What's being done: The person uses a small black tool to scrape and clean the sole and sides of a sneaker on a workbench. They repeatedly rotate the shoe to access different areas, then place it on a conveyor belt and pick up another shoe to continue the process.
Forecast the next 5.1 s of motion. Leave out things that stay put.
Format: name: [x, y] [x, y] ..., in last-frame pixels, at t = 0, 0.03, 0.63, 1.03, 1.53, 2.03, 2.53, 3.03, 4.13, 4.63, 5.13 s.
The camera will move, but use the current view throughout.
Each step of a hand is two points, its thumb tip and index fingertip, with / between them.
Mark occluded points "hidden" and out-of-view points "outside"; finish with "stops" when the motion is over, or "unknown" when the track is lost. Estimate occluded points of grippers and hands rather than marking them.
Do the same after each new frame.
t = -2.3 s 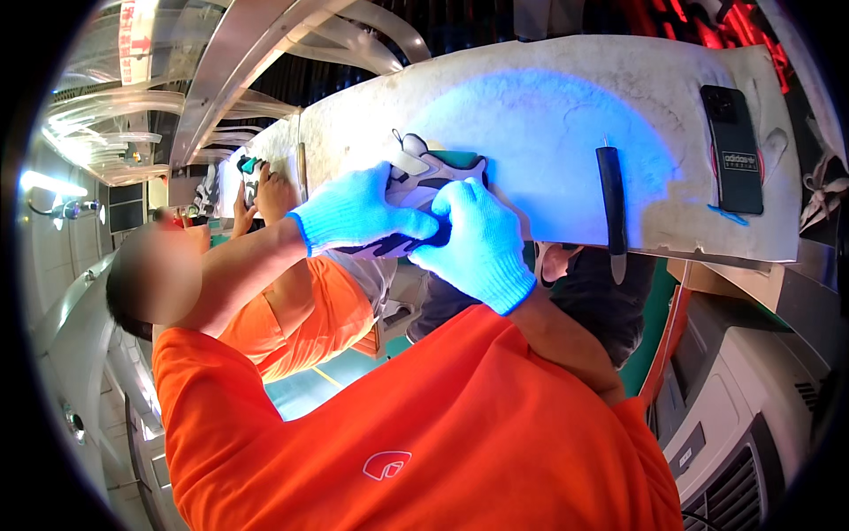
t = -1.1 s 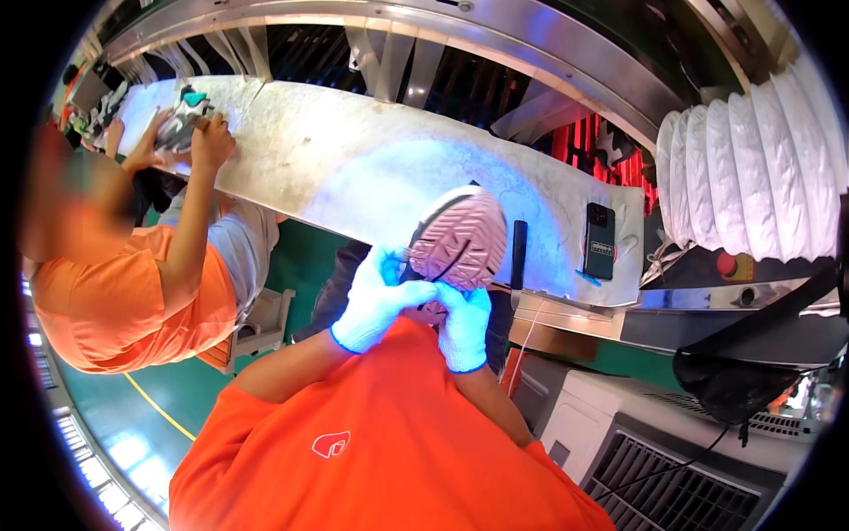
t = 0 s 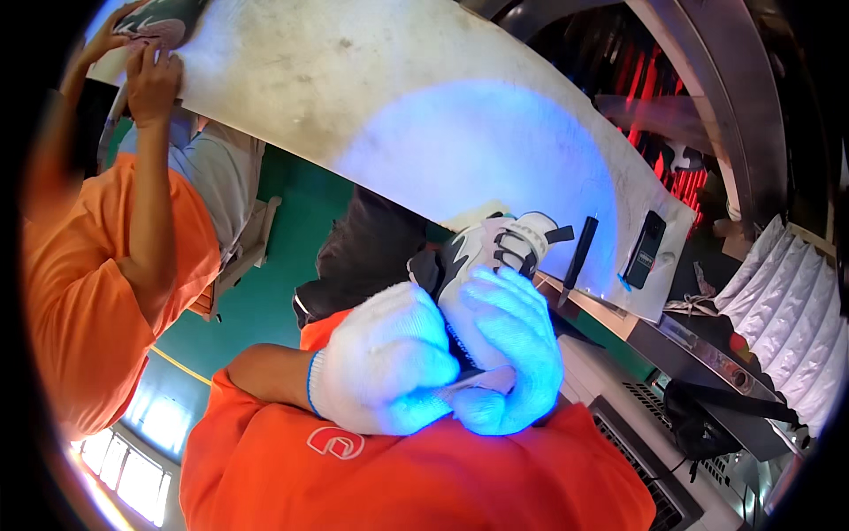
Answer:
grey, black and pink sneaker: [480, 285] [483, 286] [508, 296] [514, 298] [518, 306] [523, 295] [507, 304] [518, 291] [520, 294] [498, 224] [506, 222]
left hand: [466, 392]/[449, 374] [465, 393]/[456, 375] [483, 389]/[508, 377] [499, 387]/[509, 363] [509, 389]/[512, 364] [517, 383]/[524, 355] [474, 344]/[471, 287] [511, 367]/[504, 344] [474, 331]/[477, 290] [464, 250]/[486, 233] [475, 253]/[490, 232]
right hand: [458, 415]/[476, 312] [469, 412]/[483, 314] [476, 405]/[537, 348] [470, 398]/[521, 374] [495, 383]/[532, 355] [521, 380]/[540, 355] [485, 393]/[534, 333] [486, 390]/[536, 340] [516, 367]/[558, 322] [497, 278]/[530, 228] [502, 266]/[526, 252]

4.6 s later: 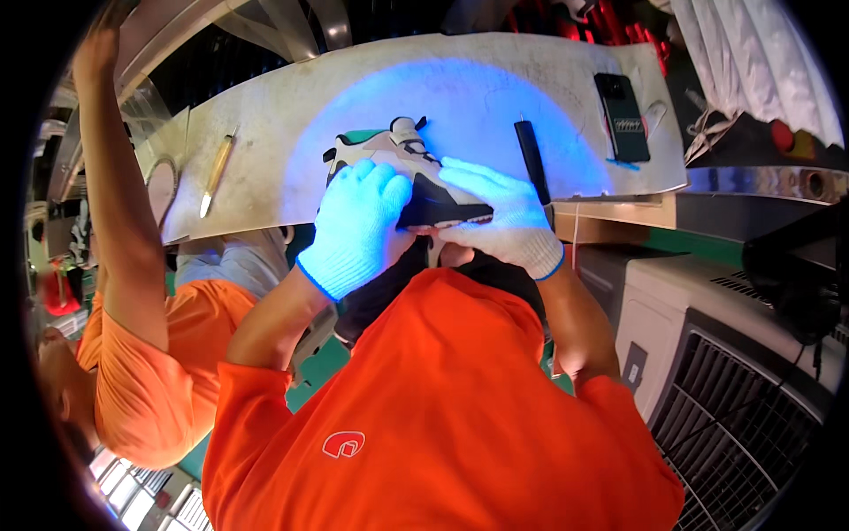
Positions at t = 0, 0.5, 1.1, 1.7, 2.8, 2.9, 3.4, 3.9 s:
grey, black and pink sneaker: [414, 186] [415, 180] [413, 177] [422, 177] [396, 184] [399, 179] [431, 131] [445, 134]
left hand: [407, 225]/[402, 200] [413, 222]/[406, 198] [416, 224]/[402, 182] [421, 223]/[407, 174] [330, 177]/[324, 139] [337, 190]/[333, 147] [403, 193]/[381, 94] [425, 183]/[390, 95]
right hand: [449, 233]/[446, 172] [441, 219]/[443, 194] [430, 216]/[450, 168] [447, 211]/[446, 150] [453, 174]/[479, 139] [458, 168]/[474, 148] [457, 89]/[419, 92] [514, 171]/[478, 30]

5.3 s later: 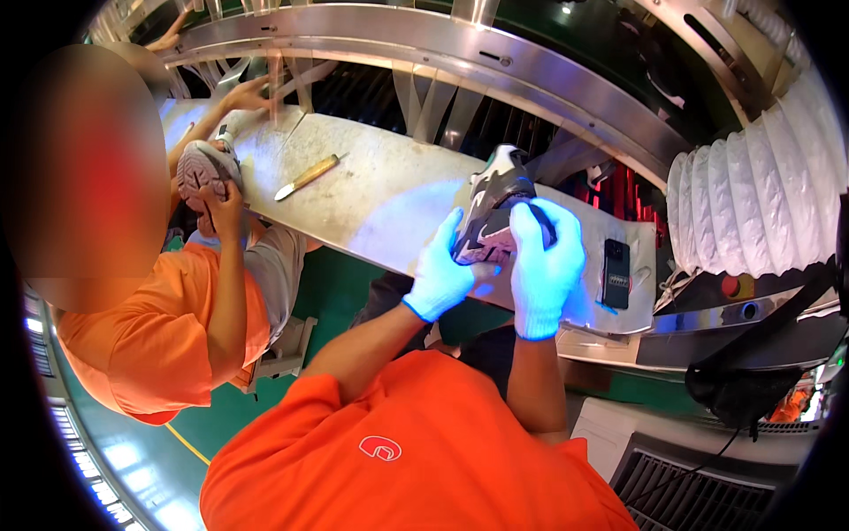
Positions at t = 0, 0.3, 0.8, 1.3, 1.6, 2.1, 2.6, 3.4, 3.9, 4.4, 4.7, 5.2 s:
grey, black and pink sneaker: [494, 210] [446, 317] [443, 330] [446, 330] [445, 325] [447, 323] [445, 318] [446, 314] [452, 313] [485, 291] [478, 280] [481, 285]
left hand: [494, 273]/[457, 214] [438, 361]/[421, 303] [419, 367]/[422, 318] [424, 370]/[428, 344] [424, 365]/[426, 336] [429, 361]/[423, 335] [430, 359]/[414, 328] [434, 354]/[439, 295] [441, 358]/[457, 278] [471, 349]/[494, 260] [470, 340]/[482, 247] [467, 342]/[483, 260]
right hand: [521, 214]/[537, 206] [443, 372]/[463, 330] [443, 382]/[457, 342] [445, 380]/[456, 346] [436, 370]/[454, 338] [436, 365]/[452, 335] [435, 353]/[452, 327] [439, 344]/[483, 291] [440, 354]/[484, 279] [458, 345]/[517, 267] [455, 346]/[500, 263] [463, 361]/[518, 268]

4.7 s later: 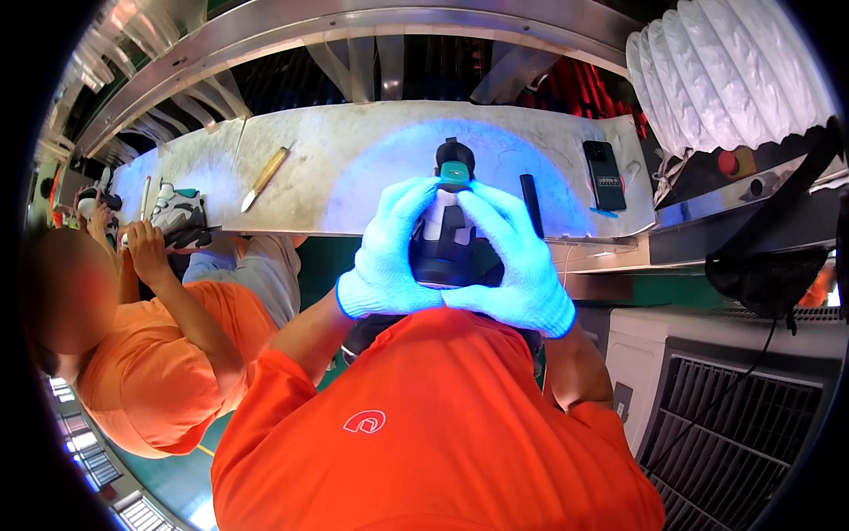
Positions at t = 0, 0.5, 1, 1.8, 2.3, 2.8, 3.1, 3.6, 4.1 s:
grey, black and pink sneaker: [448, 219] [456, 223] [462, 228] [408, 223] [375, 221] [366, 204] [363, 203] [358, 206] [355, 212]
black-handled scraping knife: [532, 208] [532, 208] [532, 208] [532, 208] [517, 191] [407, 168] [415, 172] [394, 181] [396, 186]
left hand: [463, 284]/[439, 183] [462, 287]/[446, 197] [468, 283]/[450, 219] [428, 278]/[365, 199] [368, 284]/[331, 187] [369, 264]/[319, 171] [372, 260]/[316, 173] [375, 259]/[324, 176] [368, 260]/[320, 189]
right hand: [448, 295]/[464, 194] [461, 308]/[493, 195] [433, 291]/[482, 203] [423, 266]/[463, 196] [500, 189]/[515, 162] [441, 97]/[418, 117] [452, 111]/[421, 128] [441, 116]/[412, 133] [441, 111]/[410, 130]

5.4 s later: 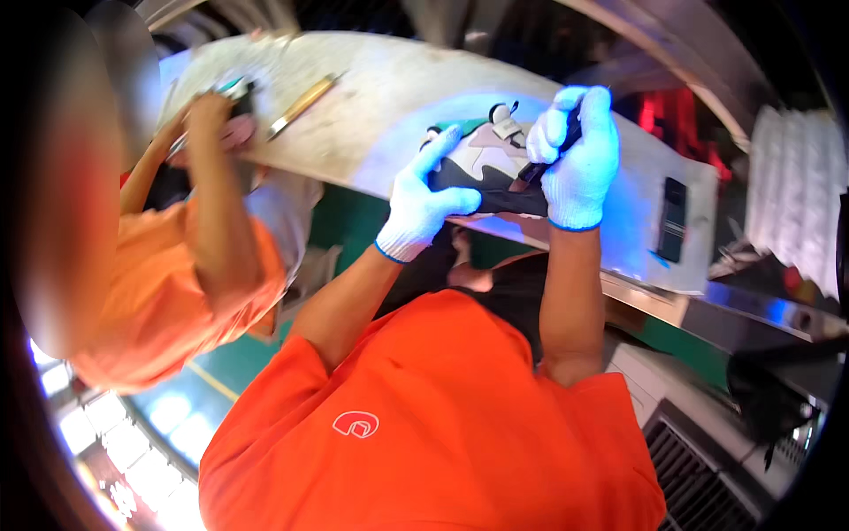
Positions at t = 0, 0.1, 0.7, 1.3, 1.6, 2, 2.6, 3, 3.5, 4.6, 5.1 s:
grey, black and pink sneaker: [487, 167] [526, 169] [535, 167] [531, 173] [536, 175] [532, 168] [530, 175] [544, 169] [536, 180] [522, 192] [509, 190]
black-handled scraping knife: [549, 150] [594, 163] [596, 170] [587, 175] [625, 187] [601, 192] [565, 200] [620, 258] [608, 230] [617, 203] [588, 208]
left hand: [465, 197]/[446, 132] [507, 199]/[495, 132] [508, 192]/[511, 127] [520, 198]/[497, 111] [519, 197]/[497, 109] [520, 207]/[502, 122] [517, 207]/[505, 112] [527, 166]/[523, 100] [491, 203]/[511, 130] [498, 232]/[560, 149] [503, 238]/[558, 149]
right hand: [601, 96]/[564, 105] [645, 117]/[614, 122] [655, 123]/[622, 131] [652, 131]/[615, 133] [589, 180]/[615, 139] [543, 212]/[578, 165] [552, 219]/[571, 161] [638, 211]/[630, 203] [603, 178]/[587, 174] [660, 154]/[634, 146] [669, 185]/[618, 162]

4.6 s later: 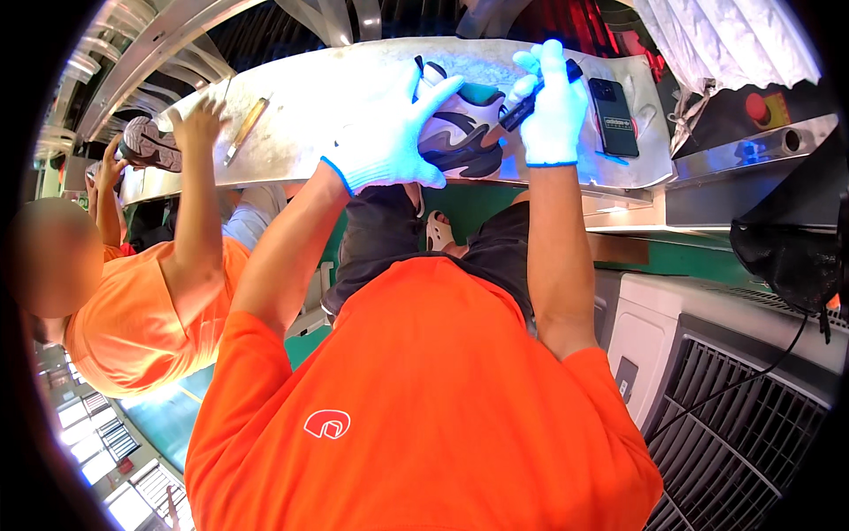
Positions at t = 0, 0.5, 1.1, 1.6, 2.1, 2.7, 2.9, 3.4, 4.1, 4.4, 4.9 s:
grey, black and pink sneaker: [438, 129] [427, 131] [430, 132] [431, 135] [433, 133] [436, 127] [438, 127] [459, 120] [453, 130] stops
black-handled scraping knife: [528, 104] [499, 116] [499, 110] [515, 119] [515, 121] [516, 125] [517, 127] [517, 123] [530, 138] [529, 148] [528, 137]
left hand: [433, 174]/[456, 78] [440, 178]/[455, 79] [447, 177]/[459, 85] [445, 185]/[458, 88] [441, 172]/[458, 85] [448, 173]/[462, 101] [448, 171]/[466, 100] [461, 165]/[490, 99] [457, 177]/[476, 109] [458, 179]/[473, 110] [465, 177]/[476, 109]
right hand: [551, 45]/[530, 53] [571, 67]/[513, 67] [569, 66]/[519, 74] [580, 65]/[530, 61] [577, 82]/[535, 79] [578, 94]/[542, 88] [575, 94]/[543, 86] [573, 79]/[538, 77] [589, 110]/[561, 101] [592, 123]/[570, 112] [590, 99]/[551, 88]

